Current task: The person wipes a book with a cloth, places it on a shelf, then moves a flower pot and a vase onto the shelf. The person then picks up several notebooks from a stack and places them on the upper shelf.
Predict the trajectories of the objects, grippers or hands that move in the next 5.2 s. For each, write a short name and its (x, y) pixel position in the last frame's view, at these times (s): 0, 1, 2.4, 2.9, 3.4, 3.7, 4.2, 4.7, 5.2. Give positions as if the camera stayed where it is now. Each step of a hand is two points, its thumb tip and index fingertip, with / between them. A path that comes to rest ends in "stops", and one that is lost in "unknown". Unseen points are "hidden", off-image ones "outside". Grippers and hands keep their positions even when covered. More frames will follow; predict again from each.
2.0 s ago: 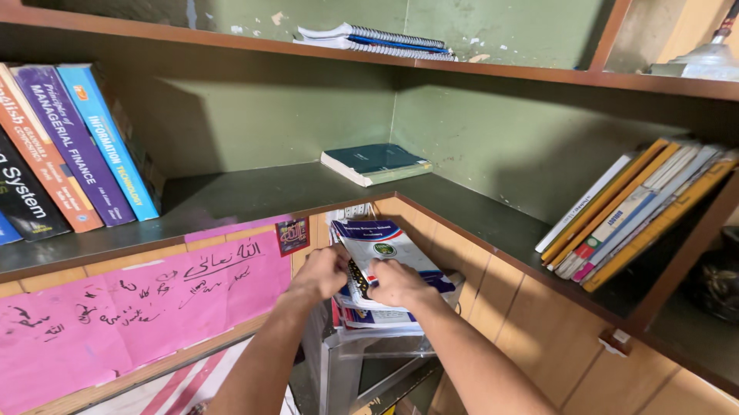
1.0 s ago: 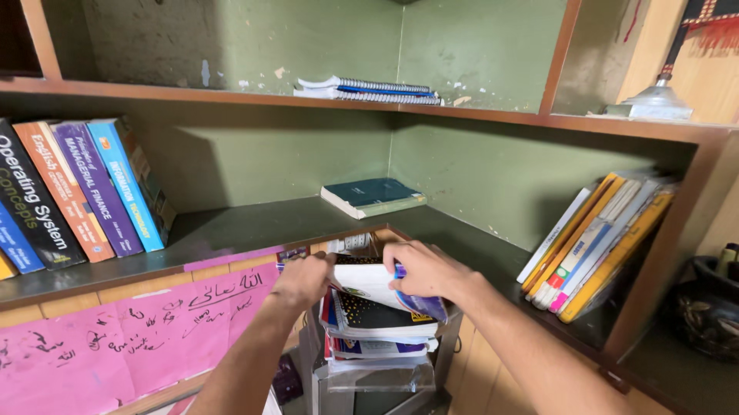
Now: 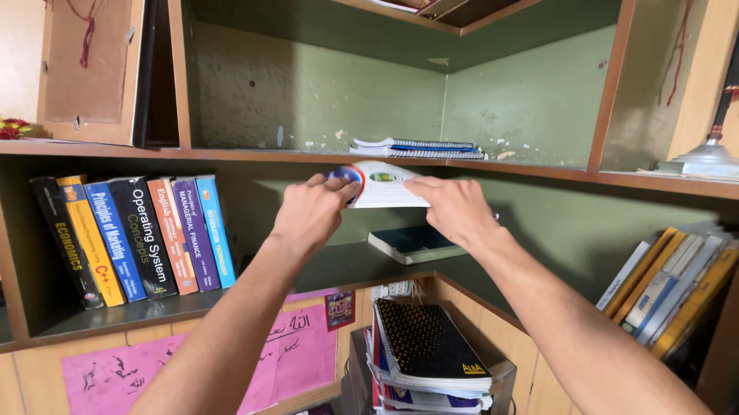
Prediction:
white and purple notebook: (385, 186) (411, 103) (409, 123) (414, 130) (419, 133) stops
left hand: (333, 211)/(356, 194) (357, 117)/(374, 102) (369, 130)/(364, 121) (379, 133)/(379, 129) (389, 133)/(387, 129) (393, 134)/(394, 128) (396, 137)/(389, 128) (396, 141)/(387, 139) (389, 139)/(385, 138)
right hand: (434, 207)/(404, 191) (465, 121)/(433, 96) (428, 134)/(439, 115) (427, 137)/(436, 129) (431, 139)/(437, 134) (433, 140)/(438, 140) stops

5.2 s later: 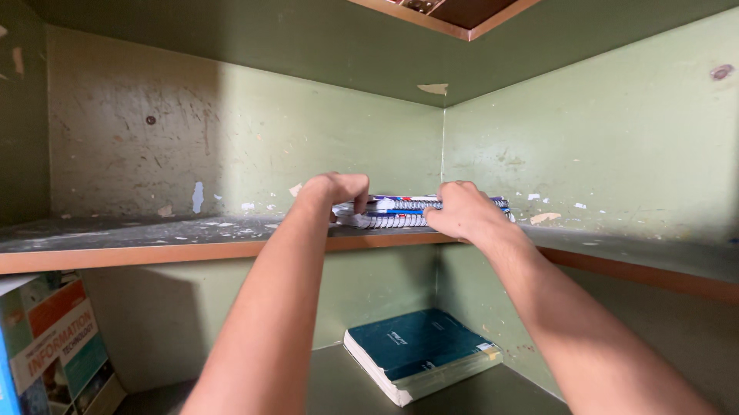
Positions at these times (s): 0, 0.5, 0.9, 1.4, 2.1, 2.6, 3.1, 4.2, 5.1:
left hand: (360, 208)/(355, 203) (360, 211)/(354, 205) (364, 208)/(356, 206) (353, 210)/(347, 204) (358, 193)/(353, 191) (322, 209)/(345, 214) (319, 388)/(353, 383) outside outside
right hand: (431, 212)/(445, 209) (437, 214)/(446, 206) (442, 217)/(448, 206) (434, 211)/(426, 202) (447, 221)/(443, 206) (440, 231)/(427, 221) (401, 379)/(395, 359) outside outside

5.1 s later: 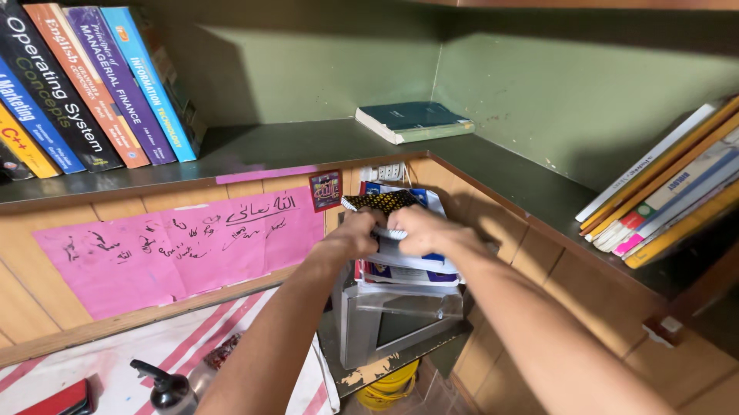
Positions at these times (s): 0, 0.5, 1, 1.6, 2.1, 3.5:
black spiral notebook with yellow dots: (395, 213) (418, 232) (409, 215) (403, 38) outside outside
left hand: (370, 246)/(383, 225) (364, 226)/(364, 214) (345, 179)/(360, 161) (299, 19)/outside outside outside
right hand: (407, 243)/(391, 229) (432, 229)/(409, 206) (411, 197)/(400, 179) (435, 17)/outside outside outside

